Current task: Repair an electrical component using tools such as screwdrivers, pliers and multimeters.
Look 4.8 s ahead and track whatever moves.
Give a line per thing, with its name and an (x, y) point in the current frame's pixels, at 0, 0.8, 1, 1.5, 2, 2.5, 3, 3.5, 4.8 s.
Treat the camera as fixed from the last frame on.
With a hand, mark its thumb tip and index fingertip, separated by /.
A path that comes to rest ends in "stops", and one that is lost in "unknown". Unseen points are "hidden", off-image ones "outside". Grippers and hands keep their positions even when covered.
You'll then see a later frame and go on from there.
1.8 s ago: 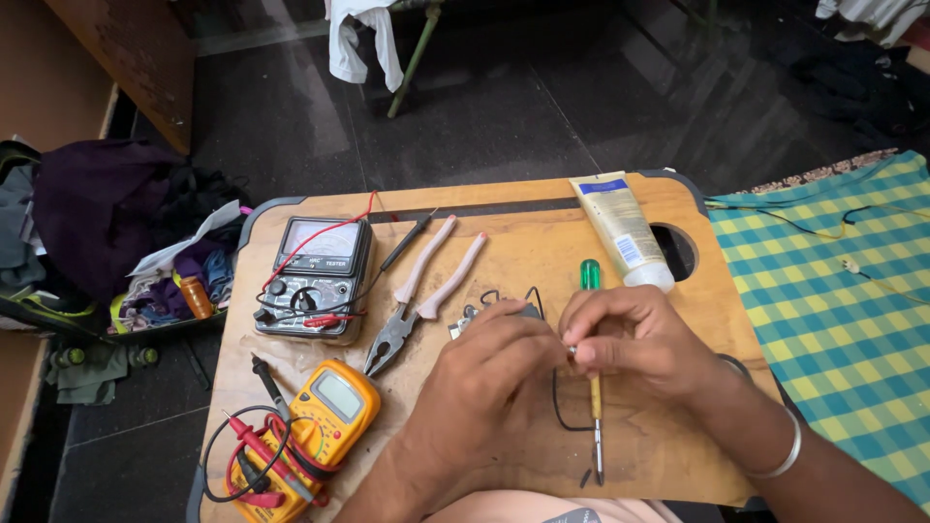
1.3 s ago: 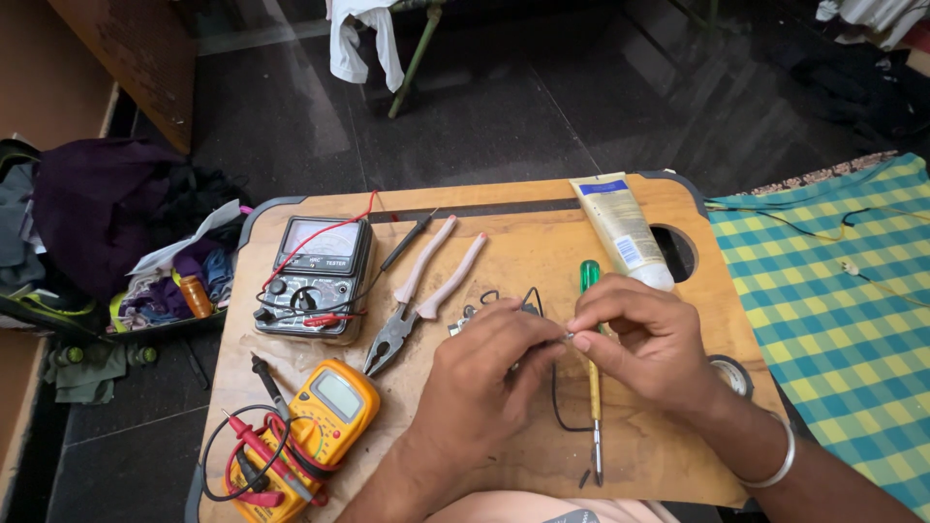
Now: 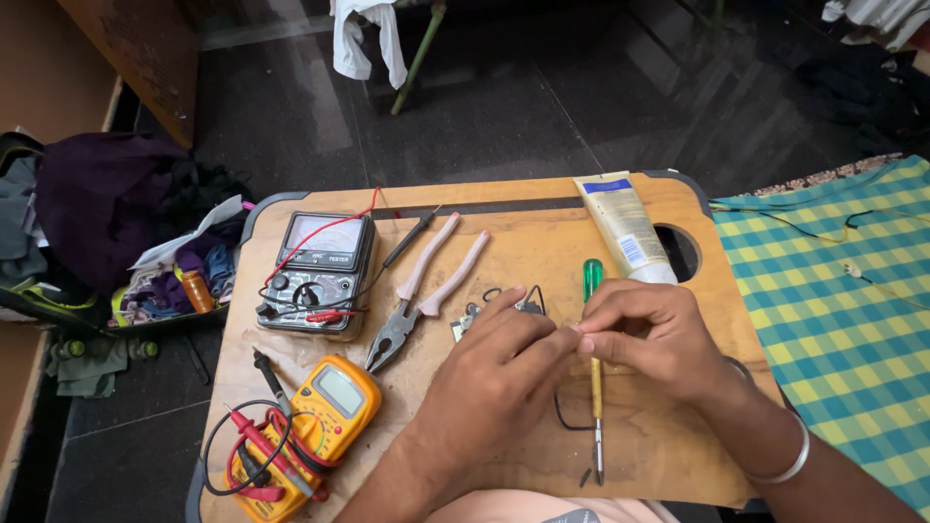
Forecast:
green-handled screwdriver with yellow shaft: (596, 368) (596, 368) (596, 368) (596, 368) (593, 365) (610, 364) (637, 326) (648, 275) (520, 245)
grey contactor block with black wires: (511, 312) (511, 312) (511, 312) (511, 312) (511, 312) (507, 341) (542, 336) (526, 343) (526, 343)
flat metal lever bracket: hidden hidden hidden hidden (481, 356) (486, 354) (474, 339) (454, 313) (454, 313)
small metal screw: (577, 331) (567, 345) (567, 349) (577, 300) (580, 314) (580, 320) hidden hidden hidden
left hand: (563, 363)/(574, 333) (564, 358)/(556, 337) (562, 364)/(554, 348) (511, 345)/(504, 309) (500, 420)/(467, 289) (480, 391)/(466, 317) (526, 325)/(509, 326) (451, 290)/(450, 285) (456, 329)/(460, 319)
right hand: (585, 343)/(582, 335) (583, 347)/(580, 336) (579, 350)/(580, 342) (588, 306)/(594, 297) (591, 291)/(605, 290) (594, 314)/(614, 256) (626, 280)/(621, 228) (695, 232)/(690, 166) (596, 198)/(630, 105)

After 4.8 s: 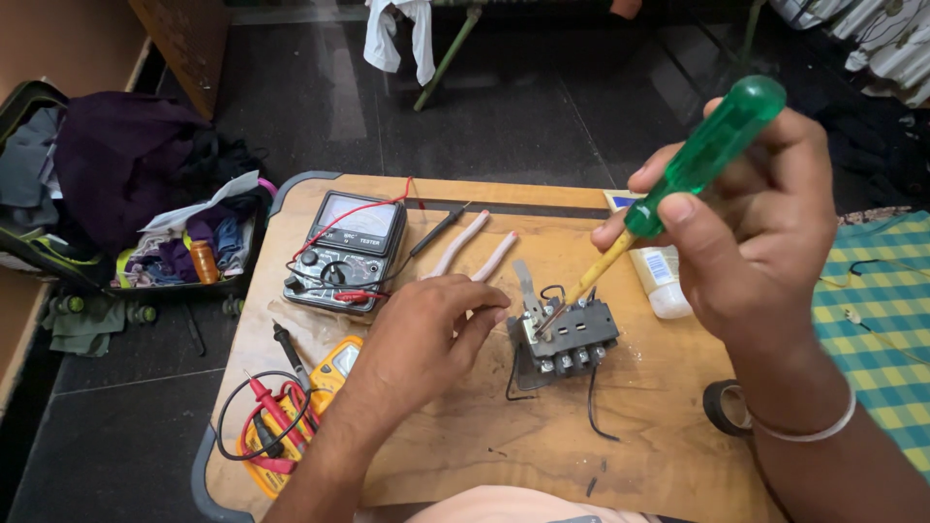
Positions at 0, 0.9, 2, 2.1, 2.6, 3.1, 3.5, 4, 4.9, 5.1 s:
green-handled screwdriver with yellow shaft: (642, 222) (573, 259) (609, 236) (607, 239) (614, 230) (614, 251) (623, 269) (621, 250) (614, 235) (605, 243)
left hand: (498, 315)/(500, 307) (521, 326)/(523, 311) (552, 330)/(540, 313) (551, 330)/(538, 311) (557, 388)/(535, 271) (546, 380)/(527, 270) (551, 380)/(531, 274) (588, 309)/(575, 286) (588, 305)/(568, 278) (590, 304)/(571, 276)
right hand: (672, 200)/(717, 118) (556, 266)/(649, 182) (600, 234)/(680, 74) (588, 251)/(680, 109) (581, 222)/(684, 96) (586, 238)/(672, 90) (619, 264)/(656, 109) (629, 251)/(657, 100) (597, 244)/(576, 145) (585, 270)/(617, 173)

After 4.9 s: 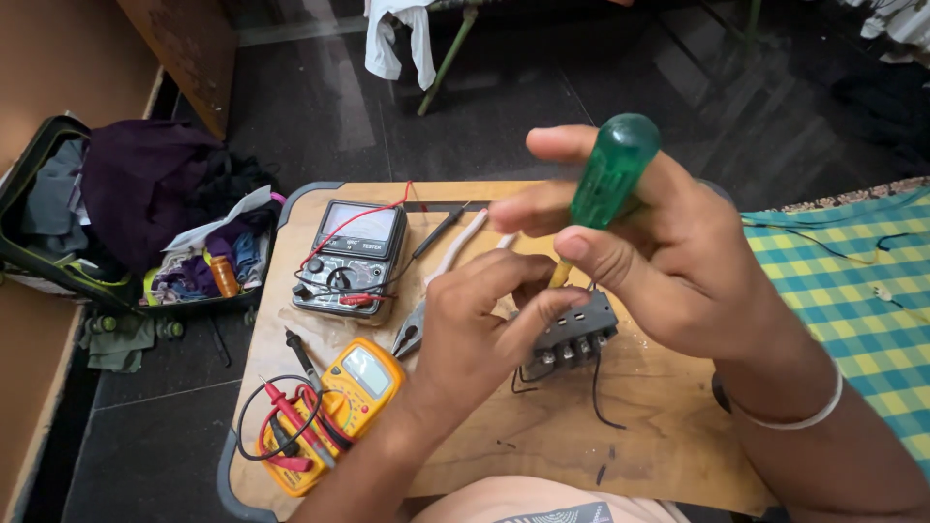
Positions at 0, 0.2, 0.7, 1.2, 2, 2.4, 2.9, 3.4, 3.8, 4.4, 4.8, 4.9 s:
green-handled screwdriver with yellow shaft: (581, 230) (576, 238) (557, 249) (554, 241) (574, 225) (563, 231) (585, 230) (571, 213) (597, 239) (579, 222) (574, 227) (586, 230)
left hand: (577, 299)/(556, 274) (578, 298)/(558, 271) (563, 306)/(561, 281) (587, 310)/(545, 282) (569, 305)/(565, 264) (589, 300)/(522, 295) (570, 303)/(549, 286) (562, 302)/(558, 266) (575, 301)/(542, 289) (578, 291)/(542, 281) (565, 299)/(565, 265) (575, 303)/(554, 273)
right hand: (566, 240)/(543, 144) (559, 265)/(586, 169) (576, 240)/(544, 130) (554, 240)/(556, 159) (573, 223)/(571, 119) (554, 243)/(551, 169) (599, 234)/(566, 129) (564, 235)/(564, 119) (548, 279)/(543, 189) (563, 256)/(553, 145) (598, 229)/(568, 122) (580, 257)/(559, 125)

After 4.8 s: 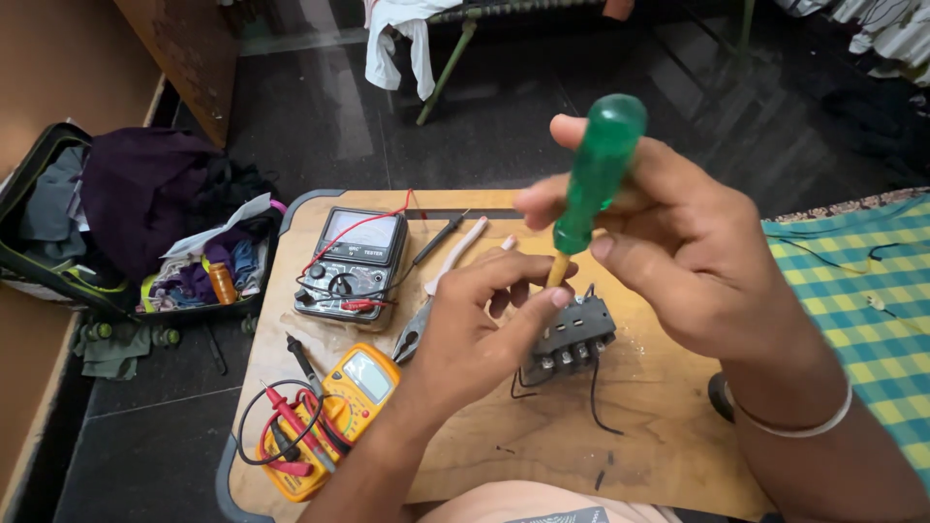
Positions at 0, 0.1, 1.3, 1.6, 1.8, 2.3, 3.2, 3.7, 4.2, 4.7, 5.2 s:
green-handled screwdriver with yellow shaft: (575, 232) (586, 235) (580, 230) (575, 223) (599, 241) (577, 231) (573, 216) (571, 218) (594, 231) stops
left hand: (566, 303)/(566, 269) (576, 307)/(555, 278) (589, 302)/(551, 280) (565, 295)/(565, 275) (581, 306)/(558, 283) (573, 294)/(561, 269) (574, 293)/(560, 253) (586, 299)/(556, 258) (593, 301)/(551, 268) (593, 305)/(557, 276) (585, 299)/(559, 269)
right hand: (598, 234)/(570, 130) (581, 262)/(561, 133) (559, 268)/(557, 164) (583, 227)/(572, 118) (562, 287)/(546, 202) (573, 271)/(557, 131) (573, 232)/(567, 136) (566, 240)/(568, 131) (570, 262)/(581, 146) (575, 247)/(575, 144) (572, 260)/(576, 171)

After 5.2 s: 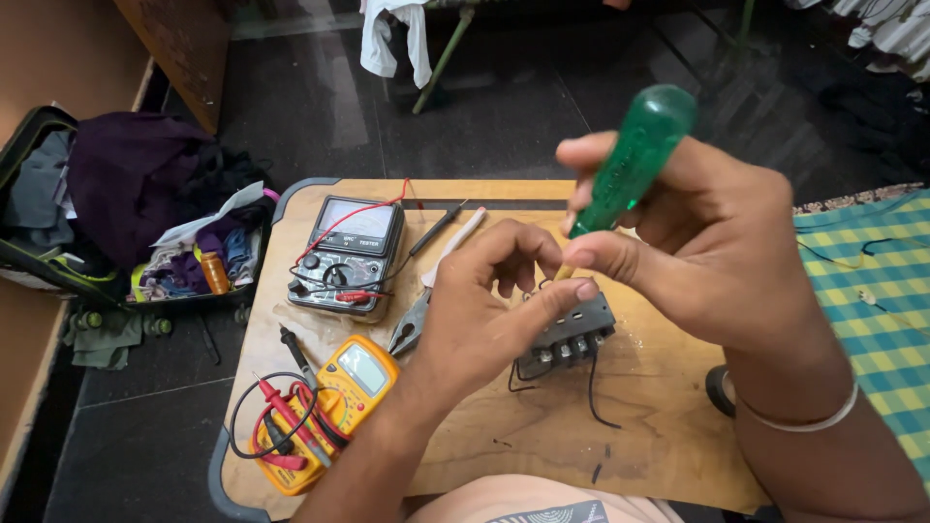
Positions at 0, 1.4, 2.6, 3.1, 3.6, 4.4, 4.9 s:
green-handled screwdriver with yellow shaft: (597, 219) (594, 228) (580, 224) (465, 200) (407, 198) (498, 295) (506, 295)
grey contactor block with black wires: (570, 327) (570, 327) (570, 327) (560, 322) (553, 328) (540, 339) (541, 339)
left hand: (588, 293)/(561, 262) (571, 293)/(563, 266) (568, 290)/(558, 263) (519, 264)/(507, 241) (466, 257)/(460, 248) (517, 344)/(520, 328) (514, 340)/(522, 333)
right hand: (576, 253)/(581, 161) (590, 239)/(580, 115) (604, 234)/(568, 122) (588, 344)/(570, 286) (538, 335)/(540, 316) stops

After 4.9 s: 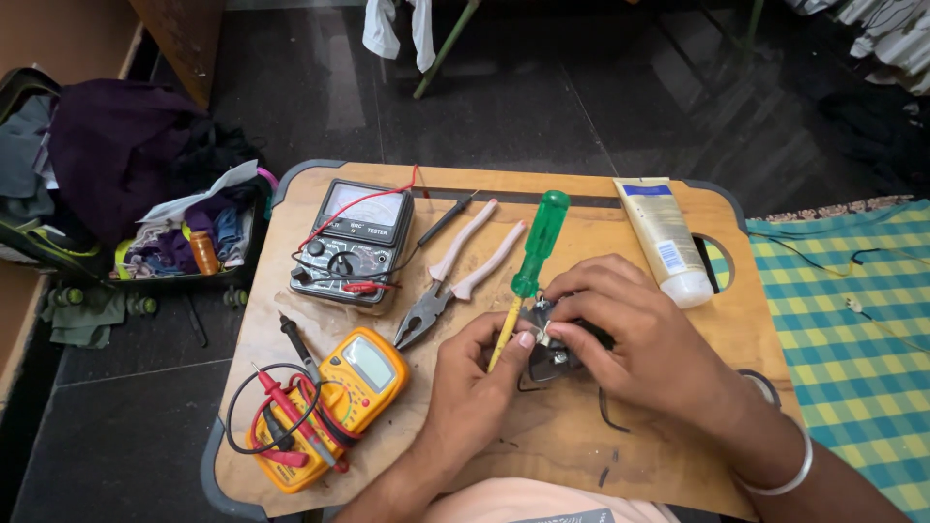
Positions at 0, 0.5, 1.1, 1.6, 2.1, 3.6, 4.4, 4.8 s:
green-handled screwdriver with yellow shaft: (522, 291) (527, 296) (522, 282) (513, 281) (516, 287) (582, 257) stops
grey contactor block with black wires: (562, 340) (561, 341) (567, 336) (579, 326) (579, 326) (587, 319) (574, 312) (581, 310)
flat metal lever bracket: (535, 333) (535, 331) (541, 330) (550, 341) (620, 251) hidden hidden hidden
left hand: (529, 338)/(535, 331) (528, 339)/(532, 335) (525, 327)/(532, 323) (528, 325)/(529, 329) (509, 316)/(510, 323) (546, 343)/(542, 292) (535, 322)/(542, 273) (543, 321)/(541, 271)
right hand: (554, 334)/(559, 323) (556, 334)/(556, 320) (561, 337)/(549, 310) (575, 328)/(573, 302) (652, 239)/(644, 221) (617, 340)/(598, 295) (601, 342)/(599, 294) (609, 335)/(607, 288)

